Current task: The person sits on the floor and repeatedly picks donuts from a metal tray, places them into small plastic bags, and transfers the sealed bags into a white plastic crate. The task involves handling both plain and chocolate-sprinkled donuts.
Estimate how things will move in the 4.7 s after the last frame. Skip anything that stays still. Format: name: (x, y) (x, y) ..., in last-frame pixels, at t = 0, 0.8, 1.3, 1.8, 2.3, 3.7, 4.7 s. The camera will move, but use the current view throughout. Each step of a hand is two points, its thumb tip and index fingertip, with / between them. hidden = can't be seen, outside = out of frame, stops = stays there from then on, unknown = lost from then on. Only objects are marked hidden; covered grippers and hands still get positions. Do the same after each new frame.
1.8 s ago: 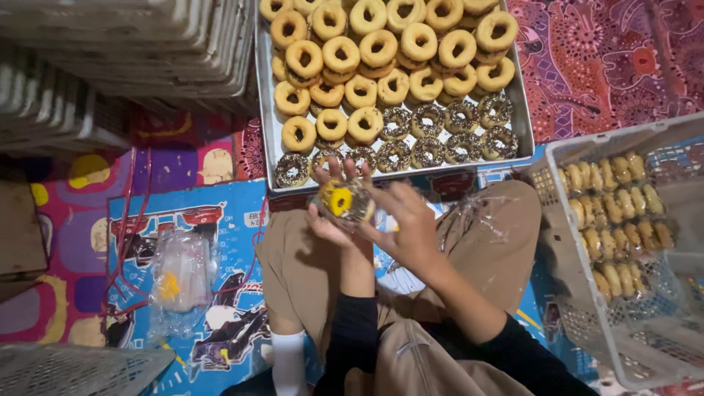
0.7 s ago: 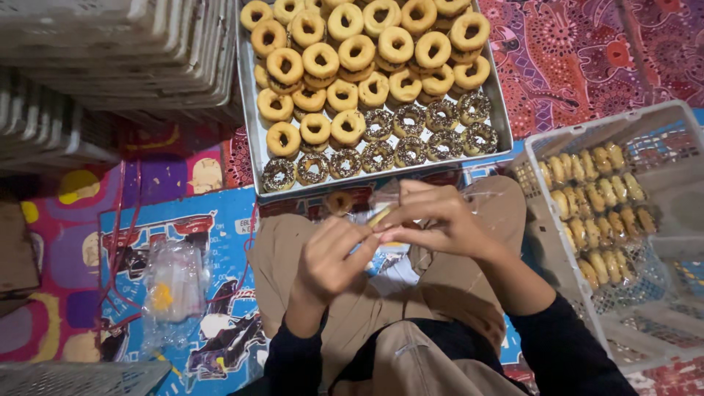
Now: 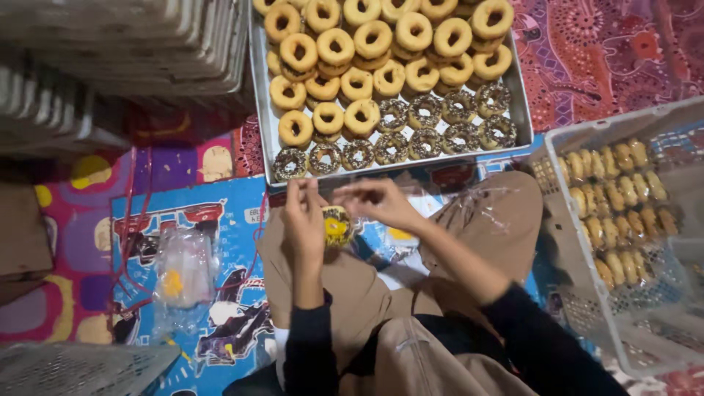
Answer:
chocolate-sprinkled donut: (334, 227) (353, 190) stops
chocolate-sprinkled donut: (362, 117) (362, 117) (362, 117) (361, 115) (354, 202) hidden (321, 239)
small clear bag with yellow logo: (334, 223) (352, 189) stops
small clear bag with yellow logo: hidden (398, 216) (417, 180) (254, 203) (311, 180) (387, 228) (320, 236)
left hand: (315, 185)/(315, 187) (348, 193)/(338, 195) (431, 224)/(431, 211) (230, 201)/(234, 192) (298, 183)/(308, 165) (391, 230)/(384, 220) (308, 239)/(305, 240)
right hand: (353, 210)/(344, 196) (411, 201)/(413, 201) (419, 219)/(420, 187) (366, 123)/(357, 110) (360, 223)/(371, 189) (401, 245)/(402, 233) (335, 263)/(334, 244)

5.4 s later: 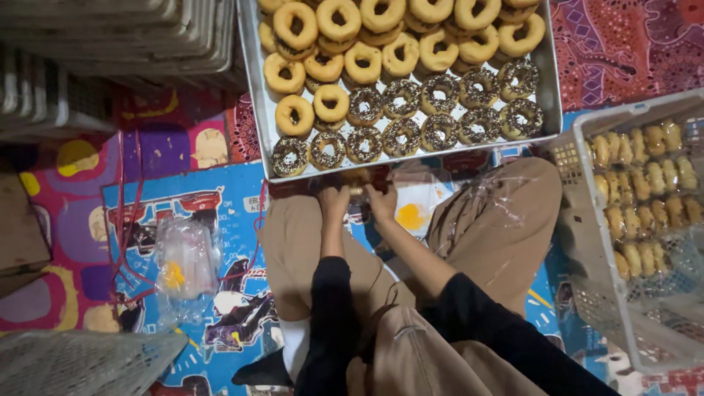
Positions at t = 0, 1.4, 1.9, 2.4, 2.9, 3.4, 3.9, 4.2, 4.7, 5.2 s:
chocolate-sprinkled donut: (294, 116) (294, 116) (294, 116) (294, 116) (294, 116) (305, 106) (345, 197) (375, 187) (374, 210) (373, 239)
small clear bag with yellow logo: hidden hidden (409, 205) (391, 237) (300, 220) (241, 211) (336, 199) (369, 190) (426, 237) (377, 235)
left hand: (349, 179)/(339, 176) (238, 269)/(219, 263) (212, 283)/(205, 278) (337, 224)/(334, 221) (262, 231)/(274, 201) (213, 220)/(226, 206) (303, 204)/(309, 177) (374, 195)/(341, 165) (431, 244)/(427, 243) (364, 239)/(362, 244)
right hand: (366, 183)/(373, 177) (687, 209)/outside (411, 185)/(412, 182) (404, 231)/(395, 226) (326, 278)/(302, 247) (305, 123)/(306, 101) (364, 222)/(362, 186) (409, 213)/(411, 192) (455, 241)/(452, 224) (473, 204)/(468, 182)

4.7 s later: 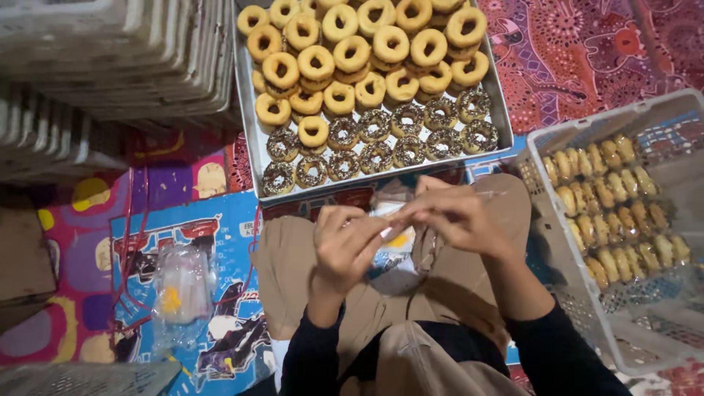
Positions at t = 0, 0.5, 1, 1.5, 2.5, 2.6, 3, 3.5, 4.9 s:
chocolate-sprinkled donut: (346, 212) (342, 233) (330, 241) (349, 210) stops
chocolate-sprinkled donut: (312, 131) (312, 131) (312, 131) (312, 131) (317, 126) (322, 152) (327, 200) (390, 262) (329, 254)
small clear bag with yellow logo: (387, 229) (343, 226) (330, 241) (349, 209) stops
small clear bag with yellow logo: hidden hidden hidden (387, 225) (252, 222) (255, 213) (318, 197) (387, 256) (329, 253)
left hand: (388, 231)/(383, 228) (328, 225)/(326, 228) (316, 241)/(308, 240) (357, 213)/(339, 204) (228, 230)/(241, 212) (237, 223)/(252, 201) (305, 208)/(304, 168) (361, 212)/(377, 210) (317, 249)/(312, 256)
right hand: (407, 225)/(402, 210) (441, 210)/(435, 191) (349, 238)/(351, 245) (395, 214)/(395, 212) (307, 142)/(322, 120) (318, 162)/(323, 139) (341, 226)/(344, 190) (388, 232)/(381, 218) (348, 256)/(348, 262)

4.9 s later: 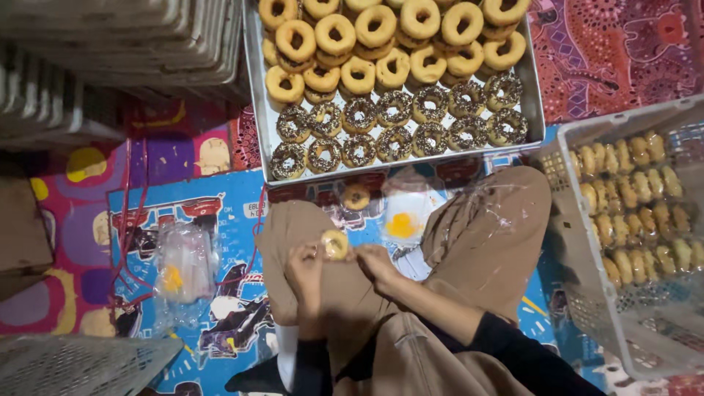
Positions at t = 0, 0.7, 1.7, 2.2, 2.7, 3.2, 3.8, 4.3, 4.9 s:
chocolate-sprinkled donut: (334, 244) (351, 195) (349, 196) (349, 196) (349, 196) (349, 196) (349, 196) hidden hidden
chocolate-sprinkled donut: (360, 114) (360, 114) (350, 115) (359, 182) (331, 194) (417, 253) (385, 231) (343, 235) (344, 202)
small clear bag with yellow logo: (334, 244) (351, 195) (349, 196) (349, 196) (349, 196) (349, 196) (349, 196) hidden hidden
small clear bag with yellow logo: hidden (396, 215) (270, 212) (301, 188) (318, 196) (415, 244) (386, 229) (342, 230) (344, 203)
left hand: (323, 241)/(317, 247) (384, 206)/(366, 187) (253, 213)/(261, 202) (282, 189)/(290, 170) (329, 187)/(299, 160) (399, 236)/(390, 227) (385, 259)/(381, 249) (323, 196)/(322, 197) (334, 209)/(318, 205)
right hand: (354, 245)/(354, 252) (404, 215)/(405, 214) (358, 128)/(362, 97) (372, 196)/(381, 162) (360, 217)/(352, 188) (427, 228)/(416, 205) (410, 261)/(401, 249) (361, 211)/(356, 200) (354, 213)/(361, 218)

